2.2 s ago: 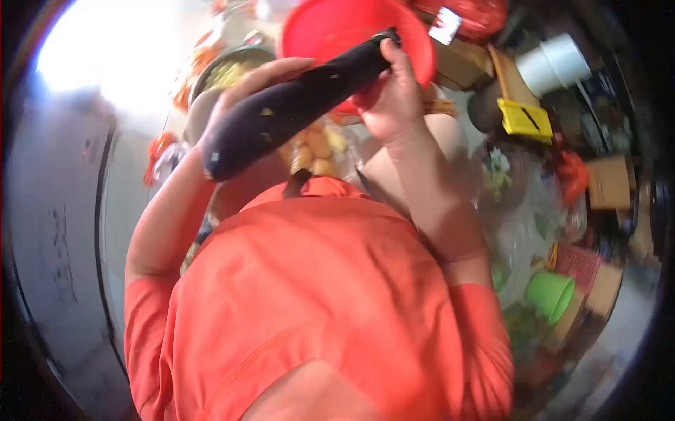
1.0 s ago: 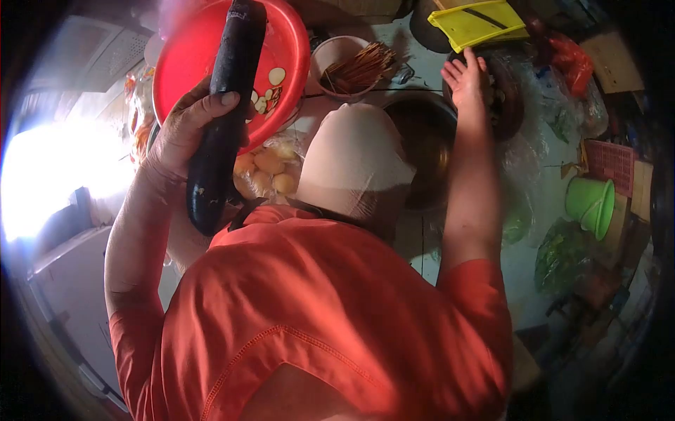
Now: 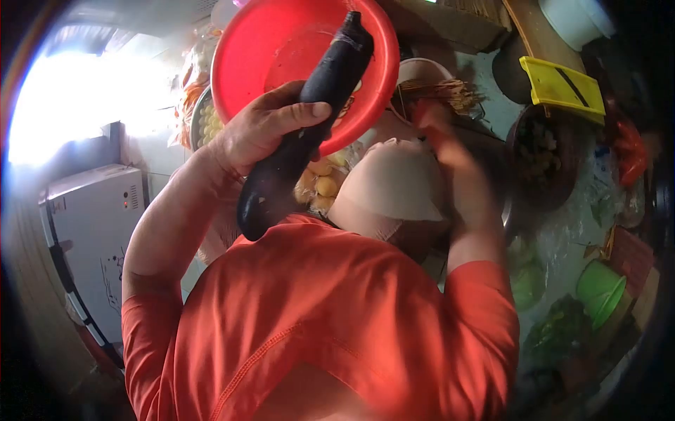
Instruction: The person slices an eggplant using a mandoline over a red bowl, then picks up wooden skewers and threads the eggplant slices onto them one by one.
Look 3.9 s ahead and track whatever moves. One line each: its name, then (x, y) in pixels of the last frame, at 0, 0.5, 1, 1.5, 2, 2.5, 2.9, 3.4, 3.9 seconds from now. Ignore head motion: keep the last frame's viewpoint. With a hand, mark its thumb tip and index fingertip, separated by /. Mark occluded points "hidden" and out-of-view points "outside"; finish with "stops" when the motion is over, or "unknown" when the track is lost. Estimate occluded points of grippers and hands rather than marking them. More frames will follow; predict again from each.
long purple eggplant: (306, 124) (326, 126) (478, 148) (537, 170) (566, 176) (567, 160) (524, 191) (523, 169) (281, 101)
wooden-handled knife: hidden (460, 139) (565, 200) (586, 224) (589, 220) (580, 225) (604, 214) (621, 197) (577, 117)
left hand: (331, 105)/(332, 107) (374, 122)/(360, 92) (502, 184)/(510, 137) (527, 203)/(541, 162) (555, 204)/(569, 167) (558, 188)/(578, 153) (502, 194)/(535, 165) (491, 174)/(515, 141) (308, 75)/(300, 58)
right hand: (407, 106)/(416, 104) (477, 147)/(471, 147) (522, 228)/(526, 219) (547, 232)/(546, 235) (555, 226)/(554, 227) (548, 218)/(535, 218) (553, 205)/(551, 189) (571, 173)/(571, 178) (564, 131)/(570, 135)

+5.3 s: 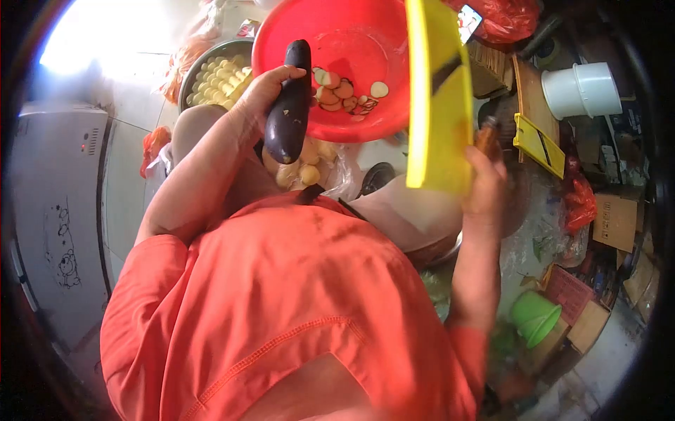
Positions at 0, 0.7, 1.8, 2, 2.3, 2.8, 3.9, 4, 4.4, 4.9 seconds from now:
long purple eggplant: (291, 103) (262, 127) (319, 83) (322, 65) (320, 65) (363, 87) (390, 85) (371, 74) (333, 60) (353, 66)
wooden-handled knife: (488, 135) (416, 94) (537, 137) stops
yellow mandoline slicer: (439, 93) (333, 86) (333, 86) (333, 86) (333, 86) (333, 86) (282, 89) (277, 90) (275, 99) (274, 99)
left hand: (305, 74)/(309, 88) (272, 98)/(283, 110) (305, 50)/(313, 63) (295, 40)/(300, 47) (283, 53)/(296, 59) (305, 120)/(314, 115) (246, 93)/(256, 89) (245, 97)/(255, 90) (249, 108)/(261, 98) (248, 110)/(259, 101)
right hand: (474, 147)/(474, 126) (401, 105)/(407, 101) (497, 110)/(506, 95) (400, 104)/(404, 68) (365, 106)/(369, 69) (369, 98)/(371, 81) (366, 86)/(392, 66) (349, 77)/(371, 59) (306, 66)/(324, 49) (324, 73)/(340, 55)

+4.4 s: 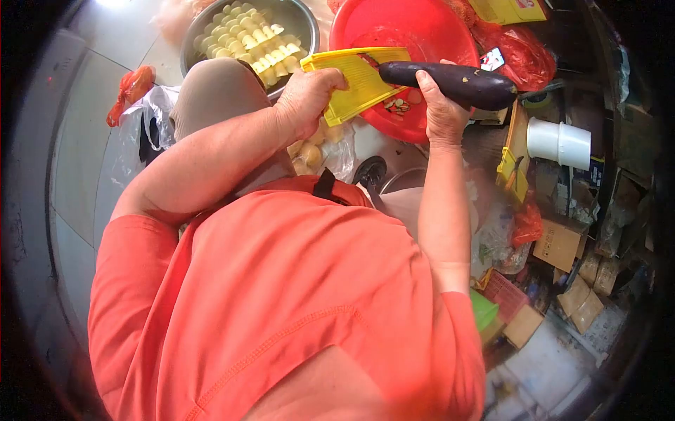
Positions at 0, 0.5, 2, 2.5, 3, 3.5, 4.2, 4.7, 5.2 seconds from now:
long purple eggplant: (448, 82) (447, 88) (443, 84) (423, 101) (435, 85) (429, 84) (431, 82) (408, 98) (430, 78)
left hand: (344, 82)/(349, 75) (341, 84)/(347, 77) (330, 77)/(335, 83) (330, 82)/(336, 77) stops
right hand: (424, 74)/(439, 66) (418, 81)/(437, 72) (412, 81)/(427, 71) (391, 87)/(413, 70) (402, 80)/(419, 70) (396, 80)/(414, 67) (397, 77)/(412, 67) (373, 82)/(393, 64) (391, 75)/(405, 65)

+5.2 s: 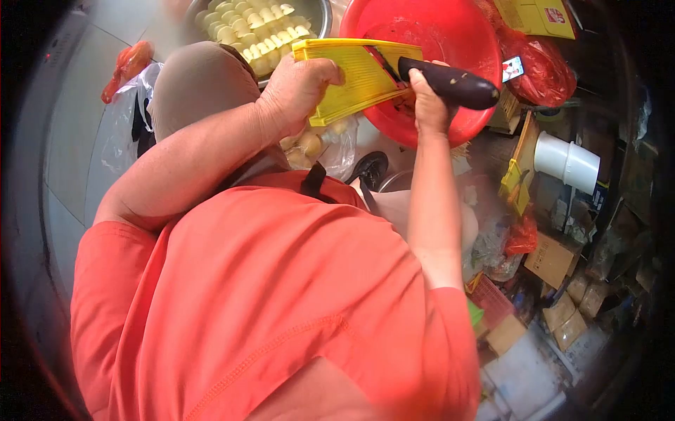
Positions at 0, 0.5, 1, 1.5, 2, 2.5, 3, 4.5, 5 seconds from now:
long purple eggplant: (449, 83) (440, 82) (425, 97) (447, 78) (448, 78) (450, 80) (436, 89) (435, 87) (408, 102)
right hand: (407, 74)/(423, 64) (395, 72)/(413, 59) (382, 76)/(403, 61) (406, 68)/(421, 61) (415, 65)/(429, 62) (416, 70)/(429, 64) (398, 77)/(415, 67) (391, 76)/(410, 65) (365, 83)/(390, 64)

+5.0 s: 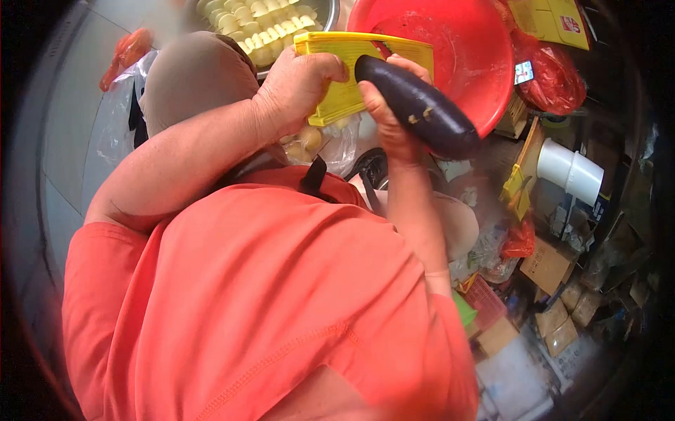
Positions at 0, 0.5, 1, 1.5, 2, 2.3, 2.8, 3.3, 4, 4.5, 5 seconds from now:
long purple eggplant: (417, 104) (451, 83) (415, 104) (433, 93) (453, 81) (435, 87) (452, 79) (440, 82) (449, 79) stops
right hand: (372, 81)/(400, 63) (427, 75)/(440, 71) (385, 96)/(417, 71) (403, 86)/(425, 71) (422, 74)/(435, 69) (400, 82)/(421, 67) (414, 71)/(425, 67) (405, 75)/(422, 64) (414, 69)/(425, 64) (418, 68)/(429, 65) (431, 73)/(435, 70)

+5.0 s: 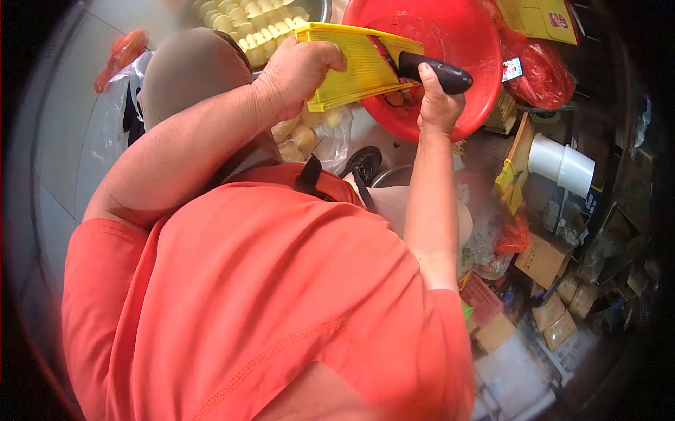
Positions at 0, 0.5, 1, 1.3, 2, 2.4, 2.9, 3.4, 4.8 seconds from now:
long purple eggplant: (436, 73) (430, 72) (403, 84) (422, 74) (433, 75) (432, 73) (426, 72) (404, 77) (429, 76)
yellow mandoline slicer: (360, 63) (357, 64) (354, 67) (356, 65) (359, 66) (359, 66) (359, 66) (358, 66) (373, 74)
left hand: (341, 61)/(343, 63) (343, 60)/(349, 60) (339, 64)/(347, 63) (342, 63)/(349, 61) (342, 61)/(347, 63) (341, 63)/(348, 65) (340, 62)/(346, 65) (339, 61)/(345, 63) (362, 27)/(377, 40)
right hand: (422, 68)/(426, 65) (413, 70)/(421, 65) (388, 79)/(408, 64) (400, 75)/(413, 66) (409, 71)/(417, 69) (409, 69)/(416, 66) (402, 70)/(413, 64) (382, 74)/(398, 64) (418, 74)/(426, 71)

